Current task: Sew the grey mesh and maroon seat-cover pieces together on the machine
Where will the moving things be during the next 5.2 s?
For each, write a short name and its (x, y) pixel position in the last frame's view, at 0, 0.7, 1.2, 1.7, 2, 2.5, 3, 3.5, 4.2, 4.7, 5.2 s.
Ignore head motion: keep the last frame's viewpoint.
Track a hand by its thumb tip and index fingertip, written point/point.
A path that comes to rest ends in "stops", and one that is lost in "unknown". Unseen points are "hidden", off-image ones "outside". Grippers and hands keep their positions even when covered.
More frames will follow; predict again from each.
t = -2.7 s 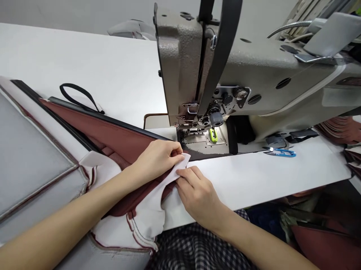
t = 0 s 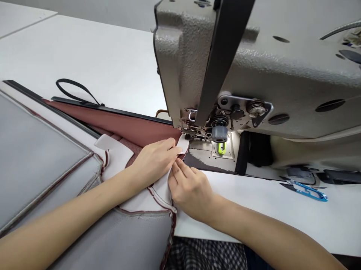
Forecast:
grey mesh and maroon seat cover with white tag: (90, 173) (95, 170) (94, 172) (99, 166) (106, 166) (100, 165) (103, 163) (114, 156) (110, 154) (104, 149) (108, 153)
left hand: (175, 154)/(175, 158) (169, 152)/(175, 149) (171, 152)/(180, 155) (178, 147)/(183, 150) (180, 152)/(184, 156) (214, 236)/(200, 219) (164, 175)/(163, 171) (170, 166)/(184, 165) (170, 165)/(180, 167) (168, 154)/(178, 157) (171, 148)/(176, 153)
right hand: (175, 177)/(170, 171) (177, 155)/(177, 159) (180, 163)/(176, 161) (190, 159)/(182, 158) (189, 159)/(183, 161) (188, 159)/(183, 161) (186, 170)/(180, 174) (194, 169)/(192, 179) (187, 176)/(190, 177) (184, 166)/(187, 168) (191, 157)/(192, 165)

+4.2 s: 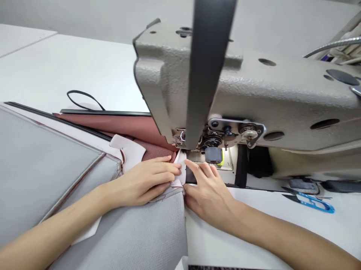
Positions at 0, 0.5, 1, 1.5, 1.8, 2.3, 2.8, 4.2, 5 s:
grey mesh and maroon seat cover with white tag: (102, 176) (94, 171) (99, 175) (105, 180) (100, 175) (98, 171) (99, 171) (106, 173) (100, 170)
left hand: (167, 183)/(177, 184) (164, 171)/(174, 173) (167, 163)/(172, 168) (174, 222)/(156, 237) (173, 178)/(173, 165) (171, 170)/(175, 174) (169, 170)/(177, 178) (174, 197)/(181, 172) (181, 180)/(181, 167)
right hand: (185, 192)/(189, 194) (181, 182)/(185, 183) (188, 171)/(191, 180) (186, 178)/(181, 175) (185, 172)/(183, 176) (184, 169)/(184, 174) (182, 174)/(182, 175) (194, 168)/(188, 171) (196, 166)/(186, 156)

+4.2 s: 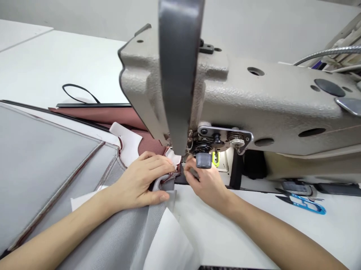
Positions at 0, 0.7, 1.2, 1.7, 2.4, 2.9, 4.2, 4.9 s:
grey mesh and maroon seat cover with white tag: (99, 176) (93, 173) (76, 198) (42, 180) (79, 137) (68, 146) (73, 141) (67, 138)
left hand: (168, 200)/(176, 174) (175, 183)/(176, 170) unknown
right hand: (189, 170)/(183, 173) (191, 168)/(182, 158) (180, 168)/(177, 170) (181, 165)/(178, 170) (184, 169)/(179, 170) (186, 169)/(179, 168) (191, 170)/(188, 173) (185, 164)/(178, 158)

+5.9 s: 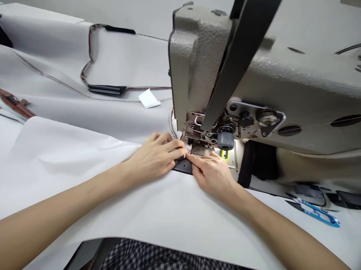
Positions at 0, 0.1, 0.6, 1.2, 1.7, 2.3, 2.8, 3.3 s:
grey mesh and maroon seat cover with white tag: (93, 109) (94, 109) (95, 108) (95, 107) (96, 106) (88, 105) (45, 92) outside
left hand: (172, 156)/(185, 153) (172, 156)/(183, 154) (177, 151)/(183, 148) (179, 150)/(180, 152) (179, 145)/(183, 148) (175, 146)/(181, 146) (120, 146)/(129, 135) (67, 138)/(84, 142)
right hand: (197, 164)/(186, 156) (197, 163)/(186, 156) (198, 156)/(188, 152) (195, 157)/(187, 153) (194, 159)/(185, 157) (194, 162)/(185, 159) (193, 167)/(184, 164) (97, 163)/(92, 139)

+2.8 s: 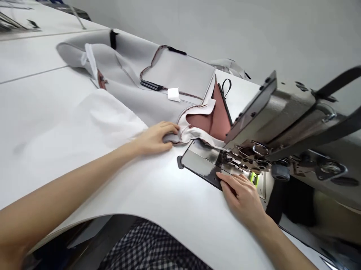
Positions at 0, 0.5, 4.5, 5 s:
grey mesh and maroon seat cover with white tag: (144, 97) (122, 87) hidden hidden
left hand: (170, 144)/(177, 137) (142, 129)/(150, 135) unknown
right hand: (226, 181)/(218, 176) (156, 153)/(157, 134) unknown

